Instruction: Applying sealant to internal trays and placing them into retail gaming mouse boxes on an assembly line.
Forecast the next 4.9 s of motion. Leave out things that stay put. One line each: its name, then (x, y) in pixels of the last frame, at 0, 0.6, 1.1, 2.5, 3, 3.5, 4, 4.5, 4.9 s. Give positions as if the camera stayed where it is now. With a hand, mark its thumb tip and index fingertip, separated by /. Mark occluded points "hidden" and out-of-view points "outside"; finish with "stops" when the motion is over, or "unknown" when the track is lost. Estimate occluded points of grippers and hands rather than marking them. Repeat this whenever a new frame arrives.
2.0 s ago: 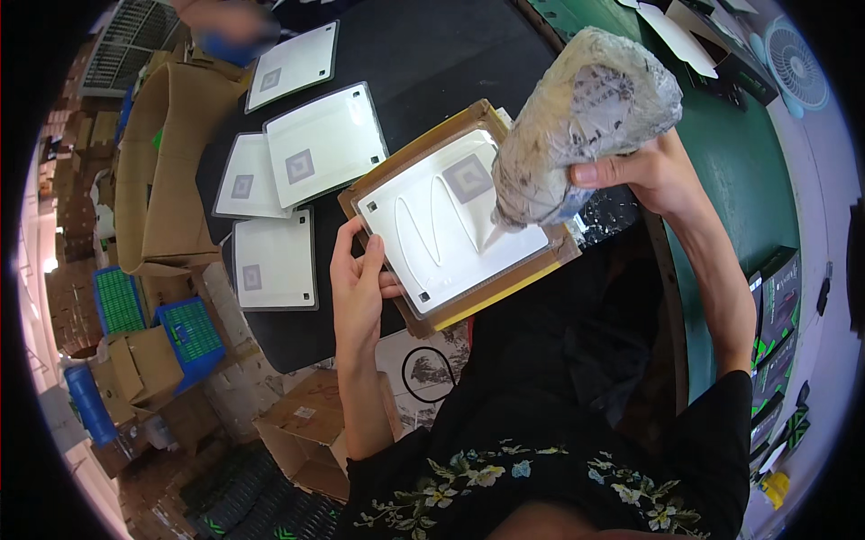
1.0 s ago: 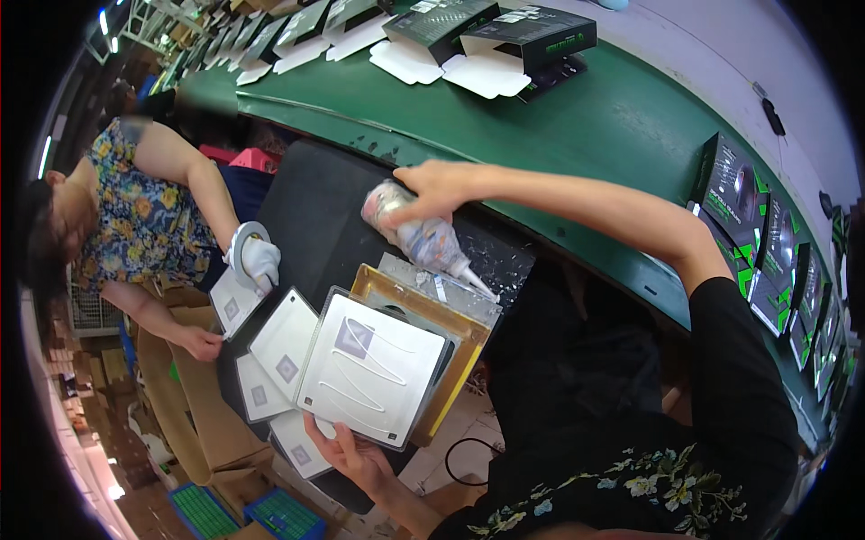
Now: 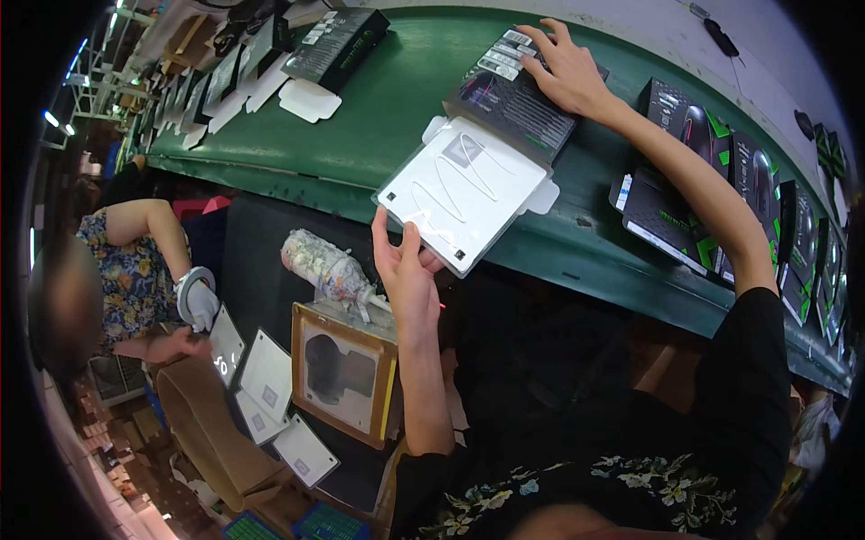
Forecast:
tape-wrapped sealant bottle: (327, 267) (327, 267) (327, 267) (327, 267) (316, 278) (296, 244) (242, 369) (246, 361) (256, 345)
white inner tray: (462, 192) (504, 135) hidden hidden hidden hidden hidden hidden hidden
white inner tray: (226, 346) (226, 346) (226, 346) (226, 346) (291, 308) (248, 349) (345, 376) (338, 374) (365, 365)
black and green mouse box: (520, 101) (522, 95) (551, 146) (587, 147) (575, 164) stops
left hand: (411, 225)/(391, 207) (497, 124)/(484, 108) (547, 210)/(543, 180) (410, 365)/(418, 346) (284, 271)/(283, 266) (212, 384)/(193, 369) (305, 416)/(293, 406) (318, 414)/(308, 410) (321, 407)/(320, 400)
right hand: (529, 59)/(525, 29) (533, 50)/(532, 26) outside/(535, 28) (538, 95)/(540, 85) (316, 294)/(329, 238) (280, 235)/(289, 220) (232, 355)/(194, 318) (270, 402)/(225, 359) (274, 371)/(251, 345)

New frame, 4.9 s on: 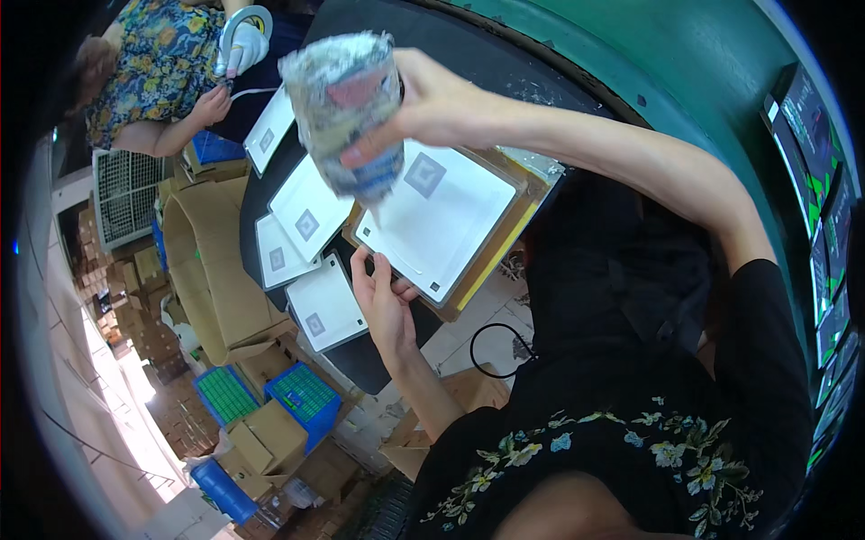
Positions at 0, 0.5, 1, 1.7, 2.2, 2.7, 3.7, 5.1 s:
tape-wrapped sealant bottle: (346, 115) (419, 54) (444, 31) (452, 60) stops
white inner tray: (435, 220) (431, 215) (425, 211) (528, 157) (697, 56) (712, 26) (760, 58) hidden
black and green mouse box: hidden hidden hidden outside (721, 16) (717, 17) (741, 87) (799, 110)
left hand: (376, 252)/(376, 243) (377, 253)/(378, 242) (378, 259)/(364, 240) (437, 243)/(385, 202) (602, 75)/(572, 46) (667, 27)/(638, 10) (756, 134)/(770, 93) (631, 410)/(606, 373)
right hand: (356, 166)/(329, 121) (410, 81)/(370, 42) (452, 57)/(393, 11) outside (739, 23)/(742, 9) outside unknown

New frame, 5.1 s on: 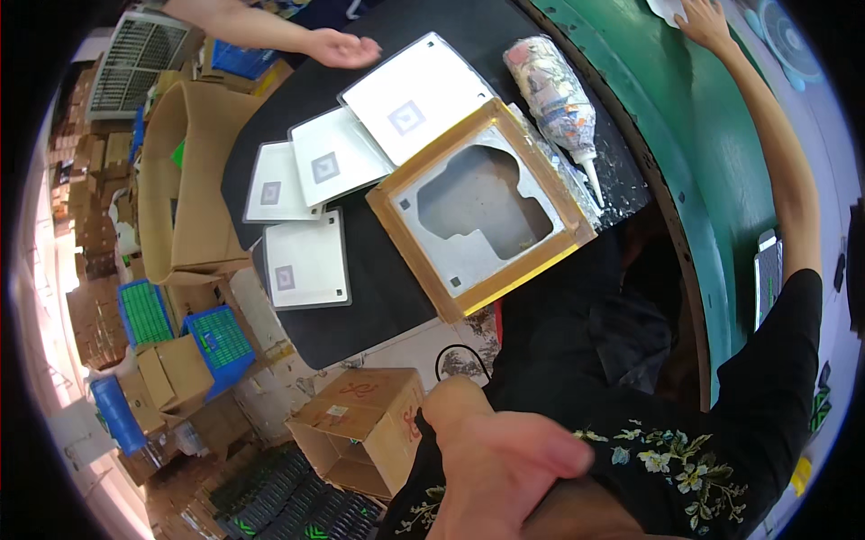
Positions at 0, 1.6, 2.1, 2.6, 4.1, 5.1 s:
tape-wrapped sealant bottle: (551, 97) (563, 92) (598, 84) (745, 108) (558, 46) (556, 71)
white inner tray: (416, 101) (416, 101) (416, 101) (404, 96) (476, 198) (424, 194)
black and green mouse box: (680, 8) (771, 154) stops
left hand: (631, 466)/(625, 437) (622, 505)/(543, 403) (454, 67)/(472, 45) (427, 54)/(437, 44) (405, 204)/(403, 198) (392, 219)/(358, 176)
right hand: (667, 15)/outside (557, 116)/(572, 76) (597, 82)/(592, 61) (732, 122)/(742, 44) (559, 77)/(546, 32) (535, 53)/(556, 24)

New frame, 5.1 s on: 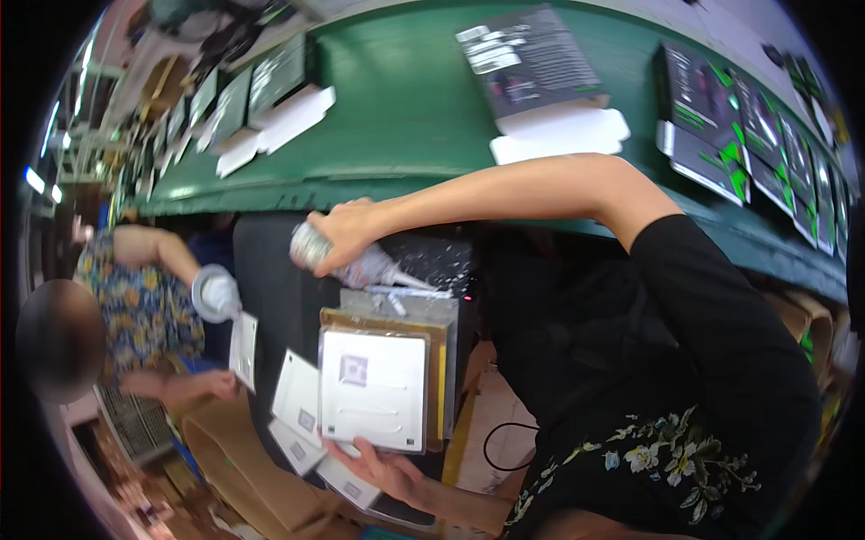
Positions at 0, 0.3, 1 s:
white inner tray: (373, 389) (465, 302) (551, 133)
black and green mouse box: (530, 67) (530, 67) (566, 85)
left hand: (358, 437)/(325, 426) (414, 369)/(363, 345) (533, 129)/(515, 116)
right hand: (323, 266)/(317, 210) (456, 51)/(437, 29) (570, 36)/(564, 17)

